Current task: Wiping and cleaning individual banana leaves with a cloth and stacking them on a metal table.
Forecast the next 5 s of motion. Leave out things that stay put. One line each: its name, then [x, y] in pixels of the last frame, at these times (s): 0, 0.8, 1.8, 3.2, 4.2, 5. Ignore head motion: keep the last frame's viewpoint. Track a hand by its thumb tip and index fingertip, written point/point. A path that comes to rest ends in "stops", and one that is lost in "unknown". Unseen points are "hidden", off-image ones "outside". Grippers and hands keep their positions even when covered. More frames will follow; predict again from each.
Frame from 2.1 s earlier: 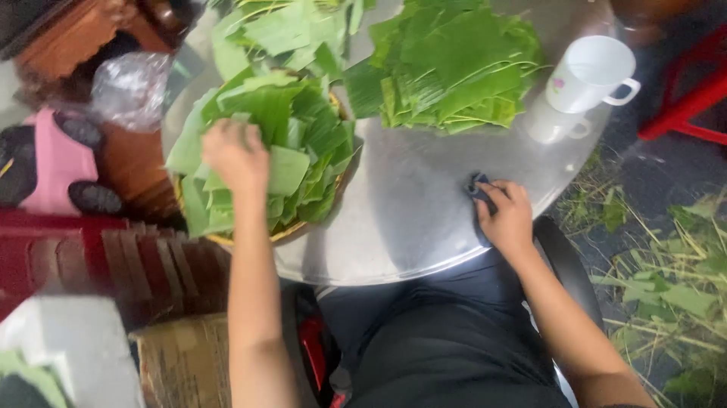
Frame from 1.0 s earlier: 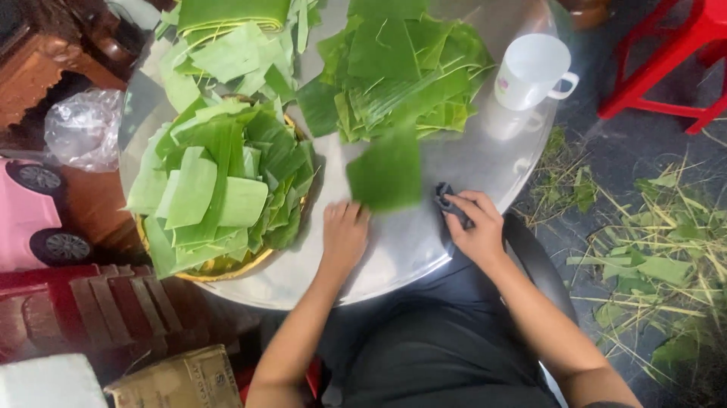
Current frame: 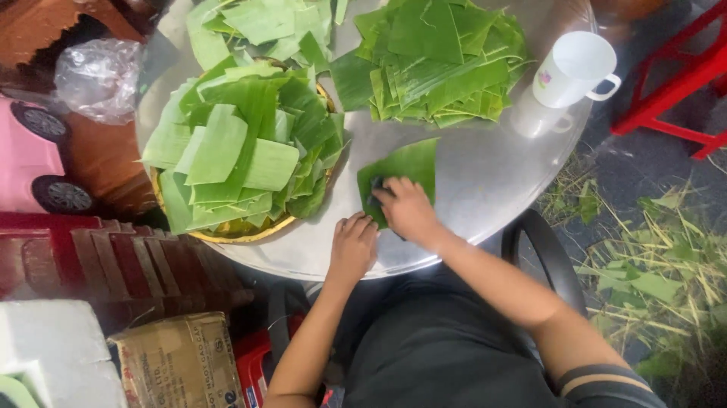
small dark cloth: [378, 187] [401, 195] [354, 181] [364, 235] [394, 170] [480, 171]
square banana leaf piece: [400, 179] [393, 202] [391, 197] [398, 201] [391, 213] [309, 129]
left hand: [377, 231]/[377, 225] [359, 230]/[357, 222] [369, 255]/[344, 185] [366, 259]/[355, 192] [365, 262]/[352, 193] [268, 169]/[268, 159]
right hand: [384, 208]/[375, 195] [410, 204]/[399, 191] [362, 196]/[354, 184] [372, 246]/[368, 242] [396, 185]/[391, 175] [485, 182]/[479, 170]

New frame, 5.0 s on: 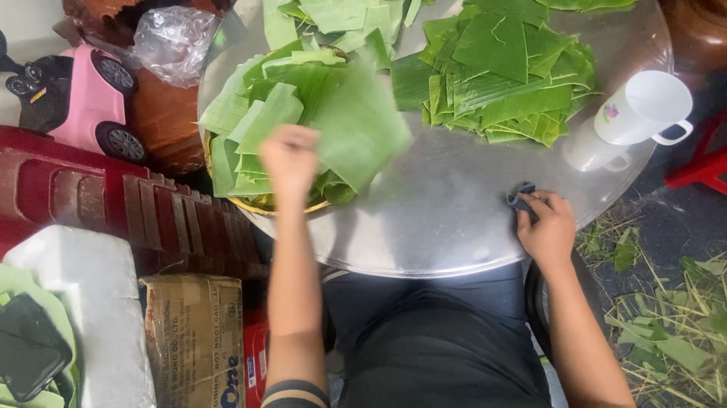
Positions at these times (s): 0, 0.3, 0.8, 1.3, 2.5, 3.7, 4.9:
small dark cloth: [521, 198] [522, 198] [525, 201] [537, 200] [379, 200] [582, 213] [376, 196]
square banana leaf piece: [358, 127] [277, 109] [274, 116] stops
speckled banana leaf piece: [477, 96] [477, 96] [487, 93] [471, 133] [424, 187] [417, 198] [445, 211]
left hand: [313, 158]/[316, 149] [311, 113]/[289, 94] [463, 120]/[469, 115] [433, 182]/[437, 179] [393, 238]/[388, 222] [471, 209]/[467, 183] [368, 221]/[365, 183]
right hand: [525, 210]/[521, 197] [523, 210]/[522, 198] [524, 214]/[522, 202] [535, 210]/[534, 196] [388, 208]/[377, 201] [580, 213]/[586, 209] [382, 204]/[372, 194]

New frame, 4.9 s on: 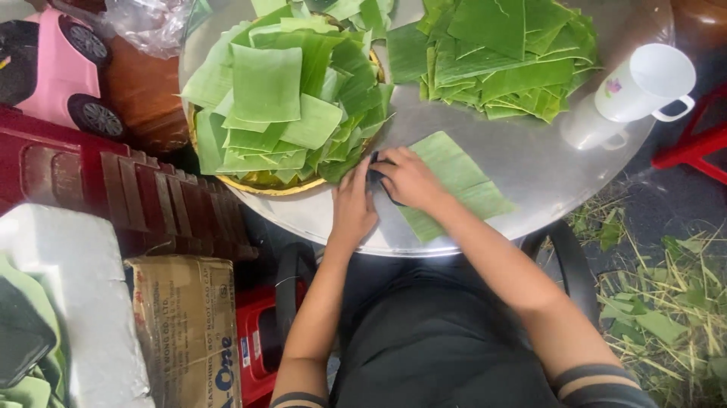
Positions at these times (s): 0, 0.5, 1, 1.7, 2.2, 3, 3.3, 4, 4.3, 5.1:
small dark cloth: [376, 170] [380, 180] [386, 188] [406, 181] [464, 142] [389, 184] [481, 157] [492, 170] [419, 185] [406, 191]
left hand: [368, 196]/[365, 156] [372, 208]/[374, 168] [369, 204]/[375, 182] [404, 216]/[375, 175] [410, 218]/[376, 176] [403, 217]/[376, 177] [410, 218]/[378, 176] [409, 218]/[390, 175] [416, 219]/[396, 178] [416, 220]/[392, 174]
right hand: [382, 178]/[372, 167] [389, 190]/[383, 184] [392, 198]/[392, 192] [404, 191]/[401, 180] [472, 143]/[465, 130] [397, 199]/[386, 184] [486, 169]/[478, 154] [499, 184]/[485, 165] [426, 202]/[414, 187] [408, 195]/[408, 196]

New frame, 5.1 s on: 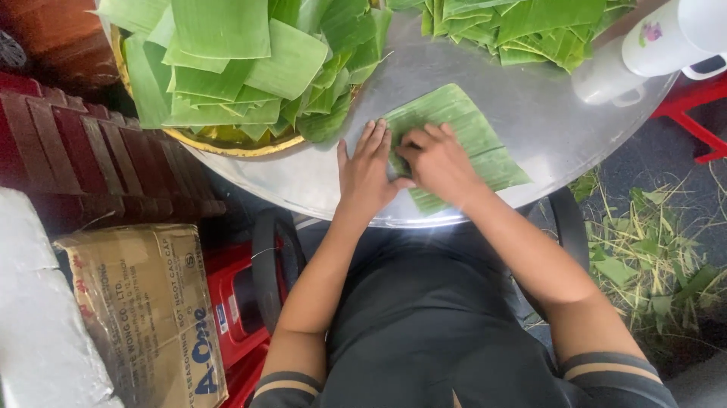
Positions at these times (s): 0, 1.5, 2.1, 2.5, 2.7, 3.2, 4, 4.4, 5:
small dark cloth: [404, 153] [443, 134] [439, 108] [473, 96] [404, 153] [557, 132] [559, 134] [564, 138] [573, 137]
speckled banana leaf piece: [452, 145] [437, 152] [445, 158] [439, 152] [450, 152] [450, 149] outside outside outside
rectangular banana leaf piece: hidden hidden hidden hidden hidden [489, 2] [489, 2] outside [469, 95]
left hand: [413, 187]/[388, 132] [417, 191]/[391, 131] [424, 195]/[380, 110] [429, 197]/[383, 108] [423, 189]/[385, 106] [412, 150]/[399, 108] outside [479, 18]/outside [425, 142]/[437, 122]
right hand: [406, 159]/[406, 159] [440, 145]/[435, 141] [434, 101]/[438, 97] [476, 91]/[480, 95] [402, 161]/[407, 159] [555, 127]/[561, 117] [559, 123]/[565, 117] [561, 129]/[566, 121] [570, 127]/[574, 121]

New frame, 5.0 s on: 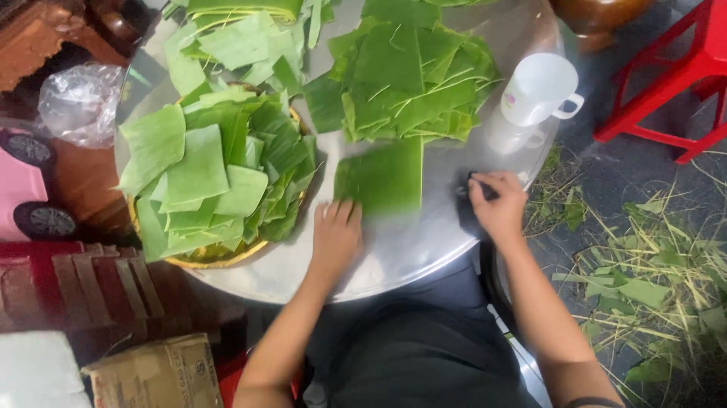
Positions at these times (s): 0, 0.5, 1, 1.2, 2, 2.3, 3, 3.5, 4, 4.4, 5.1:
small dark cloth: [478, 188] [316, 244] [347, 191] [323, 243] [439, 214] [470, 207] [470, 210] [350, 233] [336, 228] [337, 228] [371, 262]
rectangular banana leaf piece: [381, 179] [370, 232] [361, 237] [366, 235] [366, 238] [368, 238] [365, 226] [377, 245] [392, 239] [389, 240] [380, 239]
left hand: [356, 223]/[360, 206] [340, 289]/[340, 277] [336, 291]/[336, 274] [336, 291]/[338, 277] [354, 287]/[345, 282] [402, 287]/[409, 271] [319, 249]/[299, 219] [345, 269]/[320, 238] [348, 271]/[319, 228] [347, 271]/[326, 224] [361, 285]/[319, 223]
right hand: [473, 182]/[473, 176] [314, 260]/[309, 248] [348, 198]/[352, 194] [324, 257]/[323, 248] [439, 214]/[438, 202] [471, 208]/[473, 194] [471, 208]/[473, 195] [344, 236]/[338, 223] [340, 237]/[340, 234] [341, 236]/[341, 233] [370, 266]/[360, 265]

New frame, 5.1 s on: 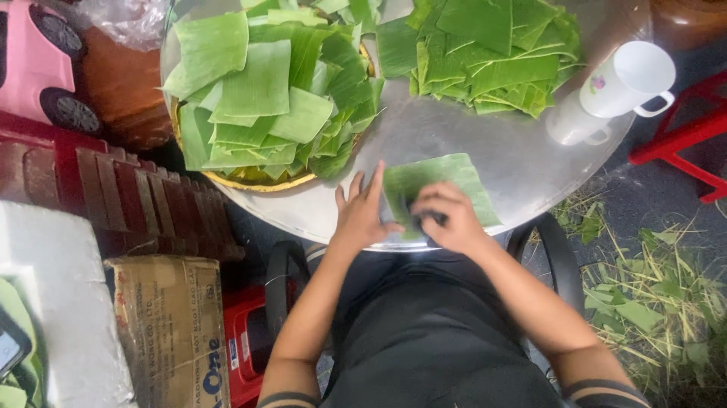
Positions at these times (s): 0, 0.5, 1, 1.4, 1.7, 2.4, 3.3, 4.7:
small dark cloth: [425, 213] [465, 150] [425, 161] [376, 181] [477, 159] [483, 169] [389, 205] [385, 212]
rectangular banana leaf piece: [438, 193] [428, 194] [427, 194] [436, 189] [424, 189] [427, 192] [435, 187] [428, 189]
left hand: [412, 233]/[379, 164] [407, 234]/[364, 164] [401, 233]/[360, 161] [396, 231]/[357, 162] [400, 233]/[361, 160] [400, 236]/[368, 162] [394, 235]/[372, 169] [393, 235]/[368, 162]
right hand: [422, 218]/[413, 214] [461, 160]/[461, 152] [429, 174]/[427, 171] [380, 197]/[374, 182] [475, 169]/[475, 157] [478, 176]/[477, 164] [395, 220]/[387, 211] [393, 226]/[383, 218]

